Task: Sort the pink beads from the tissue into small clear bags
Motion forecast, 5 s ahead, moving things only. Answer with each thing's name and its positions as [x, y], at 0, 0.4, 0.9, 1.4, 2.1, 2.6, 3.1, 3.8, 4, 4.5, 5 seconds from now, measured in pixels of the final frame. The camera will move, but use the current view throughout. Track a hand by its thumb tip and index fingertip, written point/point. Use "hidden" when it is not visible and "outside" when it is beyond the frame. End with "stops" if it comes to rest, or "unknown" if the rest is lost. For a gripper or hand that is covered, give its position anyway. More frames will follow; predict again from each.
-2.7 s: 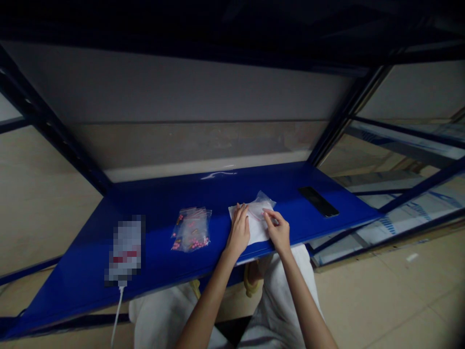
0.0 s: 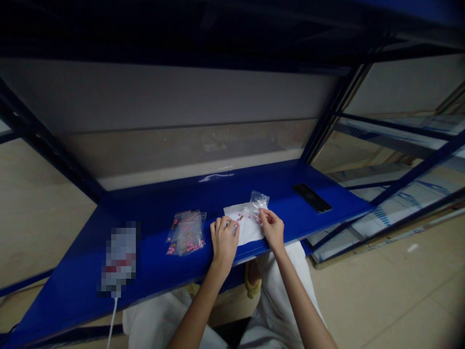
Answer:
small clear zip bag: [257, 205] [256, 205] [257, 205] [259, 204] [225, 235] [226, 257] stops
left hand: [236, 225]/[238, 226] [236, 223]/[234, 218] [236, 223]/[237, 222] [237, 224]/[238, 218] [227, 248]/[229, 250] [219, 240]/[220, 235] [219, 240]/[219, 243] stops
right hand: [261, 211]/[259, 211] [260, 211]/[258, 211] [260, 211]/[258, 210] [263, 211]/[261, 207] [239, 236]/[230, 236] [223, 234]/[221, 234] [225, 238]/[222, 241] [225, 239]/[225, 244] [226, 240]/[224, 244] [225, 239]/[228, 247] [227, 239]/[228, 246]

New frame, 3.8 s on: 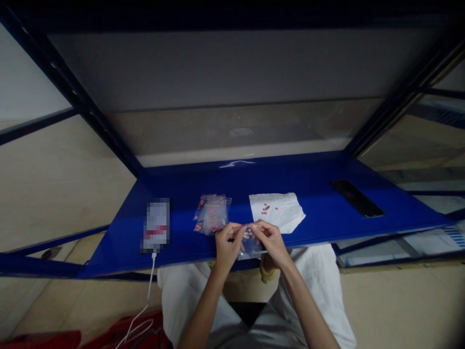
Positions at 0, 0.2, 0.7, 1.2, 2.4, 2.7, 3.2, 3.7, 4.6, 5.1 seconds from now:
small clear zip bag: [250, 243] [252, 244] [251, 248] [250, 247] [250, 253] [250, 254] [250, 250] [250, 248] [241, 219] [233, 214]
left hand: [246, 228]/[245, 231] [244, 227]/[247, 230] [244, 227]/[247, 232] [243, 228]/[246, 229] [244, 231]/[246, 238] [243, 231]/[245, 240] [241, 227]/[246, 238] [243, 228]/[246, 240] [220, 216]/[219, 204] [203, 214]/[197, 207]
right hand: [251, 227]/[250, 232] [252, 228]/[249, 232] [251, 227]/[253, 235] [253, 228]/[254, 234] [250, 231]/[252, 237] [251, 232]/[258, 240] [251, 232]/[251, 242] [251, 228]/[258, 238] [244, 217]/[251, 200] [234, 227]/[231, 220]

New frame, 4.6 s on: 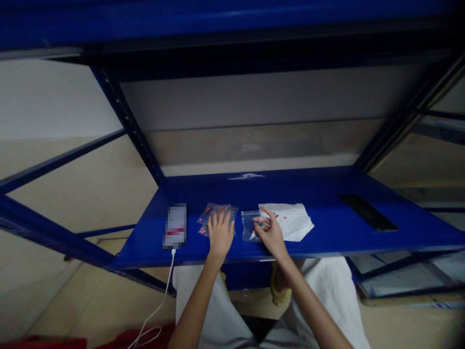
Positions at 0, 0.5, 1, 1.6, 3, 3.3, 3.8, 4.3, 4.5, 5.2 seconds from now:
small clear zip bag: [222, 215] [218, 218] [218, 214] [248, 253] [242, 272] [240, 267] [236, 260] [243, 263] [248, 269] [293, 228]
left hand: [231, 221]/[231, 211] [216, 218]/[211, 212] [208, 214]/[210, 211] [240, 244]/[237, 254] [240, 265]/[244, 285] [240, 263]/[241, 281] [237, 266]/[241, 272] [239, 271]/[243, 278] [235, 275]/[241, 283] [271, 230]/[274, 224]
right hand: [254, 222]/[261, 208] [244, 232]/[242, 225] [249, 231]/[245, 227] [256, 254]/[251, 256] [247, 274]/[240, 278] [243, 271]/[241, 277] [247, 267]/[246, 272] [252, 265]/[249, 243] [260, 270]/[255, 247] [306, 231]/[303, 229]

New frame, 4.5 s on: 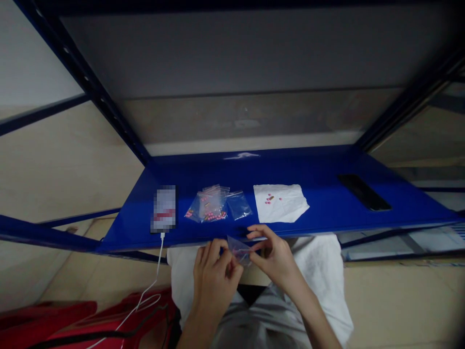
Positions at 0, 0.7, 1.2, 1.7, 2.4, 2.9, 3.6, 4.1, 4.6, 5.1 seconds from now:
small clear zip bag: [240, 251] [289, 210] [292, 201] [290, 199] [294, 196] [295, 211] [271, 220] [256, 229] [250, 225] [247, 228]
left hand: [227, 259]/[232, 268] [265, 214]/[269, 207] [283, 212]/[282, 195] unknown
right hand: [252, 253]/[248, 231] [303, 213]/[299, 210] [301, 203]/[299, 196] [304, 198]/[308, 196] [313, 197]/[311, 194] [313, 204]/[307, 197] [286, 216]/[281, 211] [259, 214]/[256, 213] [253, 212]/[252, 210] [250, 212]/[248, 214]

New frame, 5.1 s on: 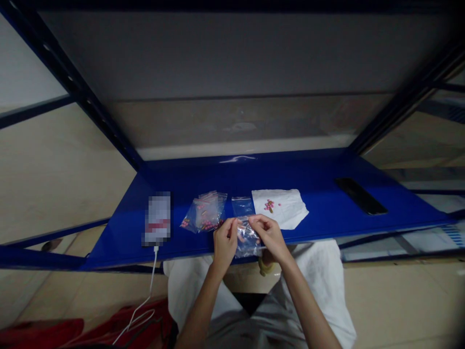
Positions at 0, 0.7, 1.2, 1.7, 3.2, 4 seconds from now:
small clear zip bag: [247, 238] [247, 245] [248, 243] [248, 244] [246, 236] [243, 215]
left hand: [237, 221]/[242, 224] [242, 225]/[239, 233] [242, 224]/[244, 229] [239, 223]/[245, 229] [243, 226]/[242, 225] [209, 271]/[209, 258]
right hand: [250, 220]/[248, 222] [247, 225]/[247, 227] [252, 225]/[250, 229] [251, 224]/[256, 234] [251, 223]/[253, 209] [261, 209]/[258, 204]

